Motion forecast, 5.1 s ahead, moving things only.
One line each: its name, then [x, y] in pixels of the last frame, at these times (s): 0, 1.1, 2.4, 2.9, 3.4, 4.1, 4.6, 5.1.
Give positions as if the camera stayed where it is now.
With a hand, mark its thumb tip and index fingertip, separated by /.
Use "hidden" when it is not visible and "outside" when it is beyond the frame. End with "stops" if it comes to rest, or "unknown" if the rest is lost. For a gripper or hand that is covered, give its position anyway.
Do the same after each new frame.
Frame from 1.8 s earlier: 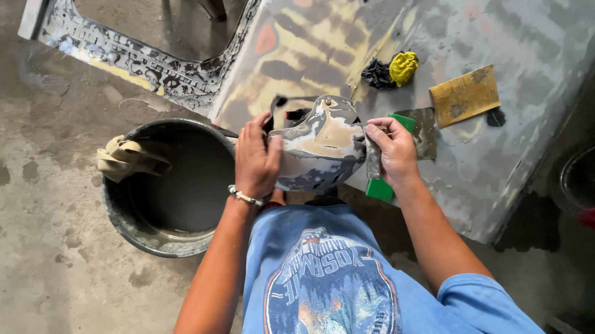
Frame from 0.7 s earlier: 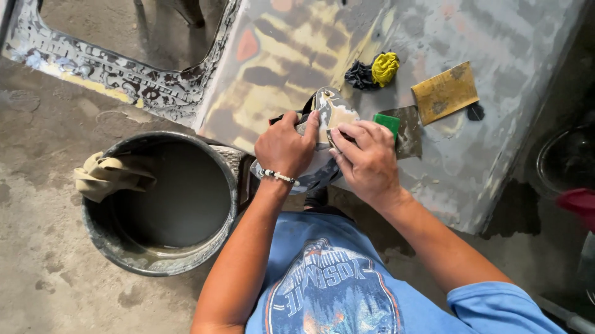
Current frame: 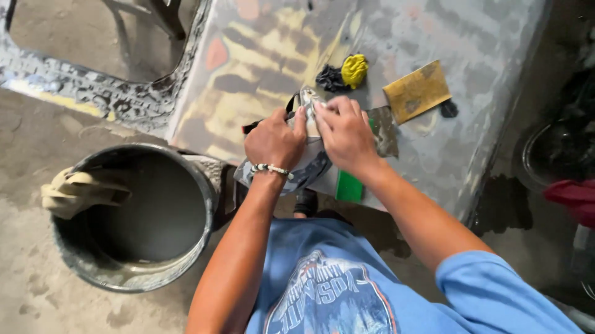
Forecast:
patchy gray and beige helmet: [299, 144] [304, 141] [299, 144] [308, 134] [309, 139] [311, 146] [319, 149] [315, 154]
folded gray sandpaper: [317, 108] [318, 94] hidden [335, 95] [350, 106] [329, 111] [356, 124] [332, 120]
left hand: [301, 110]/[286, 125] [307, 103]/[291, 120] [305, 110]/[289, 127] [295, 106]/[279, 124] [297, 111]/[280, 129] [307, 121]/[289, 138] [307, 133]/[307, 110] [323, 127]/[320, 108]
right hand: [319, 120]/[314, 106] [322, 101]/[322, 99] [319, 101]/[319, 106] [341, 78]/[330, 83] [344, 106]/[344, 94] [333, 119]/[330, 103] [348, 126]/[346, 108] [332, 136]/[328, 114]

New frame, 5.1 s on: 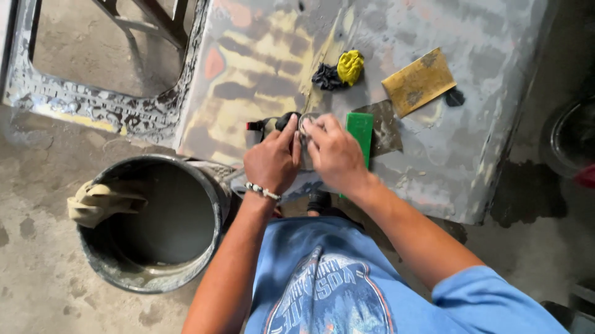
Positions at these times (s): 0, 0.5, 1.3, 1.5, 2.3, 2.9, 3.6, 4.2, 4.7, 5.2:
patchy gray and beige helmet: [294, 161] [291, 165] [294, 162] [292, 161] [292, 164] [293, 165] [288, 173] [288, 165] [287, 172] [295, 162]
folded gray sandpaper: [308, 128] [316, 151] [313, 156] [304, 156] [315, 151] [310, 148] [301, 135] [301, 140] [296, 142] [339, 129]
left hand: [298, 135]/[295, 117] [302, 137]/[301, 122] [296, 133]/[299, 119] [294, 131]/[295, 117] [301, 142]/[297, 118] [296, 138]/[298, 120] [295, 136]/[296, 129] [289, 128]/[290, 120] [285, 138]/[289, 130] [278, 135]/[279, 122]
right hand: [309, 143]/[304, 122] [320, 181]/[312, 123] [320, 174]/[317, 133] [291, 193]/[309, 139] [306, 180]/[311, 127] [315, 165]/[311, 127] [305, 150]/[303, 117] [310, 159]/[302, 124] [308, 158]/[300, 123] [336, 143]/[336, 153]

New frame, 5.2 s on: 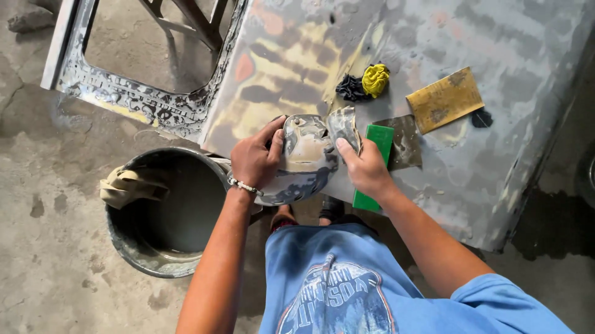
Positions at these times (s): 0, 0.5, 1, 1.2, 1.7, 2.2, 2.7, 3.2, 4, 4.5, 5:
patchy gray and beige helmet: [297, 160] [302, 168] [301, 172] [297, 169] [296, 163] [300, 161] [297, 168] [294, 172] [223, 258] [225, 279] [228, 299]
folded gray sandpaper: [345, 130] [328, 131] [326, 144] [322, 141] [321, 136] [319, 129] [318, 146] [312, 147] [246, 221] [243, 260] [233, 290]
left hand: [282, 132]/[284, 120] [295, 146]/[287, 127] [297, 136]/[292, 134] [299, 131]/[299, 131] [300, 128]/[294, 134] [300, 128]/[294, 134] [292, 133]/[285, 140] [283, 148]/[279, 151] [222, 238]/[222, 236] [218, 266]/[220, 261] [206, 295]/[212, 281]
right hand: [340, 144]/[341, 154] [327, 153]/[322, 137] [315, 135]/[321, 127] [316, 131]/[320, 124] [315, 127]/[320, 126] [311, 120]/[318, 121] [313, 136]/[308, 127] [296, 143]/[300, 138] [223, 217]/[227, 209] [224, 255]/[223, 250] [216, 283]/[214, 281]

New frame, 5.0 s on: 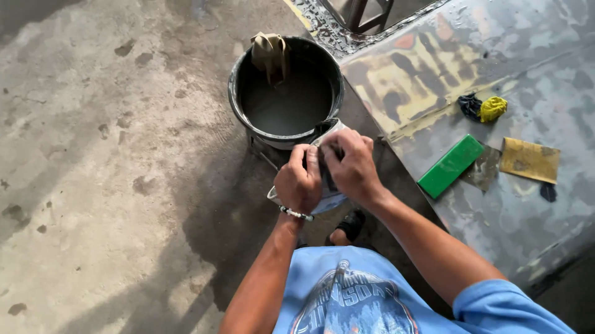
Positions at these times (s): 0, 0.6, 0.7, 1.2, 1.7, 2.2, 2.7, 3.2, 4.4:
patchy gray and beige helmet: [314, 171] [310, 178] [312, 179] [370, 170] [432, 139] [419, 129] [416, 118] [417, 115] [414, 111]
folded gray sandpaper: [330, 165] [334, 168] [334, 171] [386, 158] [459, 130] [456, 113] [451, 106] [452, 97] [439, 123]
left hand: [313, 147]/[313, 149] [316, 155]/[316, 158] [318, 154]/[317, 157] [377, 140]/[375, 145] [423, 109]/[416, 117] [429, 96]/[416, 107] [427, 86]/[416, 97] [429, 84]/[419, 93] [440, 92]/[424, 101]
right hand: [323, 149]/[327, 144] [329, 151]/[335, 147] [329, 156]/[333, 152] [385, 141]/[390, 138] [469, 106]/[468, 106] [447, 106]/[452, 100] [441, 102]/[449, 96] [446, 89]/[450, 88] [441, 104]/[444, 106]

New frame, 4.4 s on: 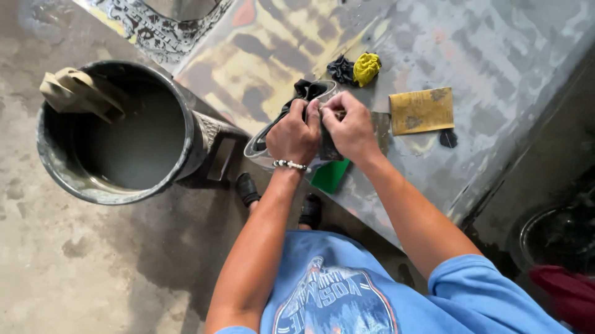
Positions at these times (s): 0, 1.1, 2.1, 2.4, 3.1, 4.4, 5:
patchy gray and beige helmet: [299, 130] [305, 132] [308, 135] [306, 132] [310, 132] stops
folded gray sandpaper: [331, 130] [334, 126] [334, 123] [336, 125] [351, 116] [341, 122] [344, 122]
left hand: [316, 102]/[307, 112] [322, 104]/[312, 111] [323, 104]/[314, 112] [323, 102]/[312, 111] [283, 102]/[283, 112] [303, 116]/[279, 91] [313, 115]/[293, 117]
right hand: [326, 108]/[330, 109] [334, 100]/[339, 104] [337, 95]/[340, 98] [333, 103]/[338, 105] [358, 89]/[358, 90] [347, 93]/[349, 94] [342, 93]/[346, 89]

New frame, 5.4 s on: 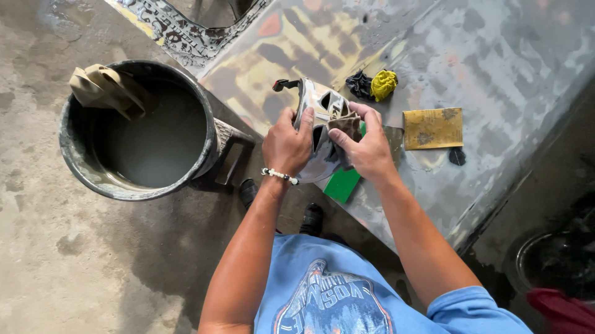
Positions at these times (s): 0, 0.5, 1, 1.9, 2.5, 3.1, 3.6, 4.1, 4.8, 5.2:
patchy gray and beige helmet: [318, 130] [316, 137] [320, 136] [323, 130] [307, 124] [307, 117] stops
folded gray sandpaper: [344, 132] [337, 124] [339, 124] [369, 125] [335, 135] [335, 122] stops
left hand: [310, 109]/[300, 121] [310, 109]/[304, 125] [311, 105]/[305, 123] [306, 104]/[301, 123] [303, 120]/[315, 126] [306, 103]/[315, 98] [306, 105]/[316, 103] [305, 103]/[317, 109] [307, 104]/[316, 100] [302, 106]/[312, 101]
right hand: [331, 132]/[350, 106] [323, 124]/[334, 111] [328, 114]/[338, 105] [367, 111]/[371, 104] [336, 136]/[336, 119] [332, 145]/[328, 120] [335, 140]/[331, 115] [334, 132]/[328, 109] [334, 145]/[330, 120] [336, 139]/[333, 115]

